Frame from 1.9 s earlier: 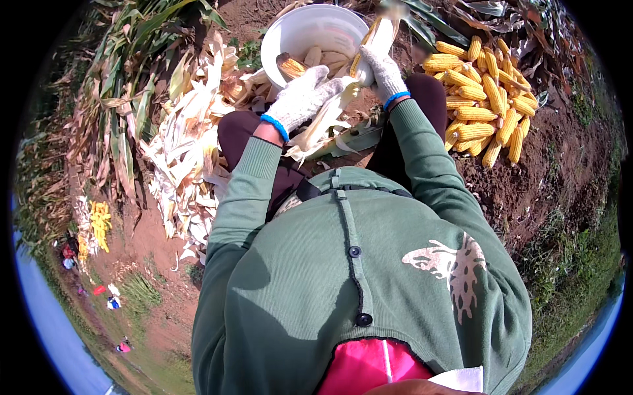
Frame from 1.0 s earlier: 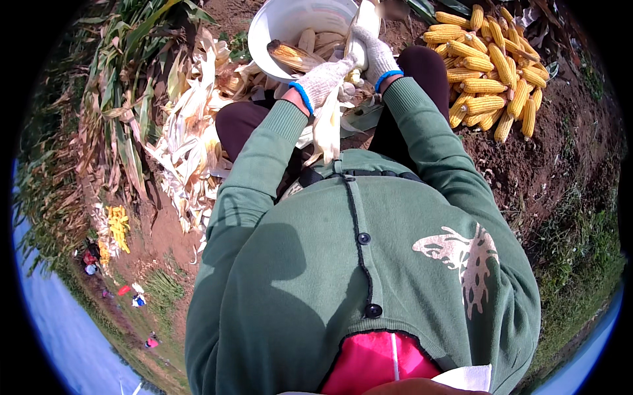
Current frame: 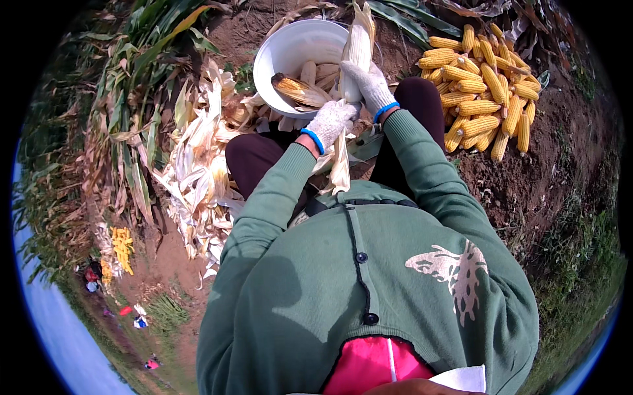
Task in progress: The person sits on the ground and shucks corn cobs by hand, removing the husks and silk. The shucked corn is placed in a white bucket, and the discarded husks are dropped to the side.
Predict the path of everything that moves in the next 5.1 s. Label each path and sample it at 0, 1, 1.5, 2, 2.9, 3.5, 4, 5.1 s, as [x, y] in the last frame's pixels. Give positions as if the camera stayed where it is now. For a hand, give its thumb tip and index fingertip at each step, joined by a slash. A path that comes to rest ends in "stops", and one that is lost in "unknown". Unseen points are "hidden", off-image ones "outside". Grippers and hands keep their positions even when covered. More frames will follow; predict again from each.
yellow corn cob with pale husk: [356, 57] [289, 62] [280, 88] [283, 95] [295, 92] [316, 111] [318, 97] [320, 123]
left hand: [352, 123]/[360, 115] [295, 69]/[298, 58] [252, 93]/[281, 70] [266, 94]/[276, 77] [300, 110]/[290, 80] [322, 131]/[326, 107] [327, 119]/[315, 93] [315, 112]/[336, 113]
right hand: [343, 64]/[347, 59] [317, 50]/[318, 32] [317, 119]/[323, 111] [320, 121]/[324, 107] [343, 78]/[345, 67] [336, 66]/[333, 62] [340, 68]/[325, 46] [339, 28]/[335, 29]

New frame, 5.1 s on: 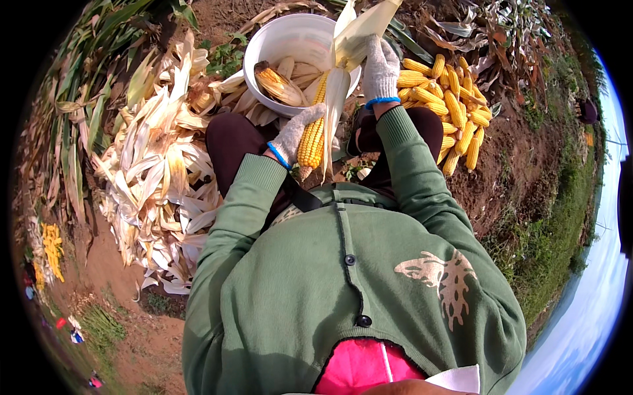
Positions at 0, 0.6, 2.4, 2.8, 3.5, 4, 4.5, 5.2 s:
yellow corn cob with pale husk: [320, 120] [335, 119] [328, 135] [325, 120] [324, 117] [328, 119] [327, 123] [328, 130]
single pale husk leaf: [368, 30] [389, 52] [475, 52] [323, 6] hidden hidden hidden hidden
bunch of pale corn husks: hidden hidden hidden hidden hidden [302, 45] [324, 42] [314, 43]
left hand: [320, 108]/[335, 114] [341, 117]/[347, 118] [336, 139]/[337, 132] [337, 111]/[341, 118] [327, 113]/[329, 109] [341, 130]/[331, 113] [340, 133]/[328, 113] [341, 135]/[335, 116]
right hand: [371, 35]/[362, 35] [357, 61]/[358, 58] [480, 56]/[486, 54] [336, 11]/[334, 7] [275, 57]/[273, 46] [334, 68]/[340, 58] [345, 60]/[347, 59] [332, 67]/[328, 60]

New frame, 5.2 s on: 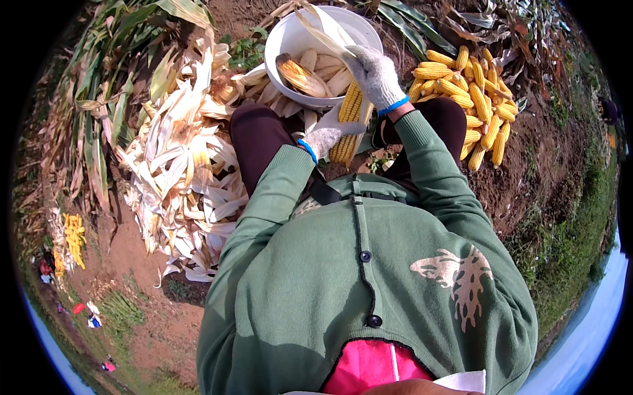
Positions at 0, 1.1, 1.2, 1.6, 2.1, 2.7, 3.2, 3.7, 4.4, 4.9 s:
yellow corn cob with pale husk: [350, 120] [338, 111] [337, 112] [333, 114] [333, 119] [335, 125] [330, 111] [329, 107] [342, 104] [345, 106]
bunch of pale corn husks: [331, 35] [319, 51] [323, 55] [334, 59] [316, 66] [327, 85] [383, 30] [384, 22] [340, 34] [325, 45]
left hand: [363, 126]/[357, 107] [345, 105]/[347, 99] [338, 100]/[344, 97] [322, 90]/[345, 94] [338, 101]/[351, 105] [336, 102]/[352, 108] [319, 90]/[349, 95] [310, 92]/[352, 95] [356, 115]/[345, 96] [356, 125]/[343, 100]
right hand: [351, 58]/[347, 51] [355, 87]/[357, 86] [357, 87]/[357, 85] [353, 87]/[353, 65] [348, 71]/[346, 55] [355, 83]/[348, 70] [371, 36]/[366, 33] [377, 28]/[379, 39] [348, 44]/[356, 46] [343, 67]/[343, 66]

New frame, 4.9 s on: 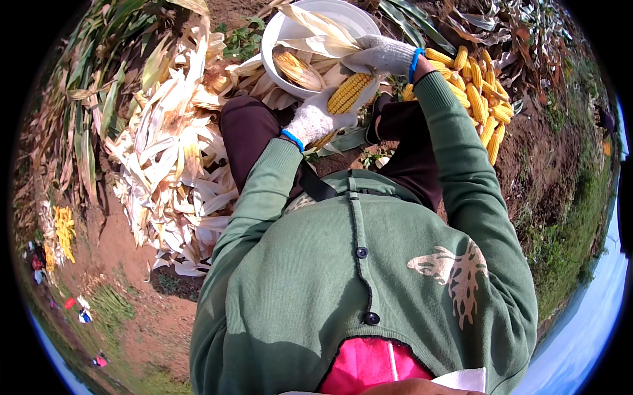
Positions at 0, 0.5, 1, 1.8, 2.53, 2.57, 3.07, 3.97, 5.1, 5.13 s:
yellow corn cob with pale husk: [343, 101] [349, 107] [337, 108] [323, 111] [318, 107] [316, 106] [317, 98] [337, 115] [340, 111] [340, 111]
bunch of pale corn husks: [326, 38] [385, 29] [423, 38] [327, 78] [336, 77] [342, 76] [318, 99] [420, 53] [385, 34] [383, 33]
left hand: [353, 120]/[341, 94] [360, 127]/[348, 94] [351, 106]/[345, 99] [311, 80]/[339, 81] [302, 79]/[334, 82] [300, 78]/[332, 82] [316, 82]/[328, 81] [331, 93]/[357, 106] [345, 94]/[354, 101] [344, 93]/[354, 100]
right hand: [343, 61]/[344, 59] [379, 45]/[374, 52] [409, 42]/[404, 44] [349, 92]/[340, 67] [342, 104]/[339, 88] [338, 111]/[337, 94] [327, 128]/[328, 107] [415, 45]/[417, 49] [364, 49]/[362, 43] [361, 49]/[360, 42]

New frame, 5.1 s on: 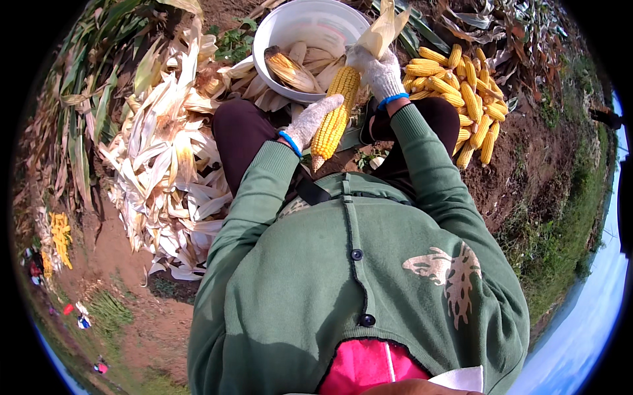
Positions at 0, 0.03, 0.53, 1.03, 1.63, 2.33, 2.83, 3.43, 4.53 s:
yellow corn cob with pale husk: [334, 114] [334, 113] [337, 115] [323, 101] [350, 79] [343, 92] [314, 87] [482, 94] [470, 102]
bunch of pale corn husks: [380, 35] [378, 34] [367, 17] [415, 21] [151, 183] hidden hidden hidden hidden
left hand: [339, 97]/[349, 103] [338, 96]/[348, 102] [333, 93]/[350, 104] [306, 81]/[336, 85] [334, 84]/[350, 85] [326, 79]/[341, 82] [319, 86]/[329, 86] [283, 84]/[313, 85] [268, 99]/[300, 100]
right hand: [358, 50]/[357, 44] [356, 50]/[354, 44] [352, 32]/[347, 36] [401, 14]/[396, 14] [176, 194]/[147, 187] [228, 47]/[221, 37] [330, 122]/[334, 106] [505, 119]/[490, 113] [450, 179]/[453, 180]

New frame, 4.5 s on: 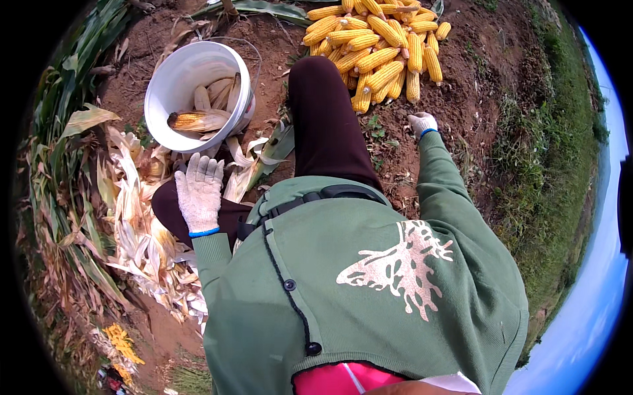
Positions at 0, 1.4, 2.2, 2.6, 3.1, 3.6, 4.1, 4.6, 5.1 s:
dark-tipped corn ear in streaked husk: [199, 121] [199, 121] [199, 121] [199, 121] [199, 121] [197, 122] [196, 110] [170, 81] [177, 61]
left hand: [175, 173]/[198, 155] [226, 162]/[231, 155] [238, 158]/[240, 163] [260, 174]/[246, 166] [137, 134]/[138, 129] [127, 118]/[131, 117] [128, 111]/[132, 106] [176, 97]/[166, 91] [191, 92]/[189, 87]
right hand: [412, 116]/[416, 115] [416, 82]/[413, 89] [415, 13]/[412, 7] outside [201, 91]/[205, 79] [200, 119]/[199, 99] [196, 103]/[198, 85] [183, 46]/[193, 44] [192, 19]/[215, 24]

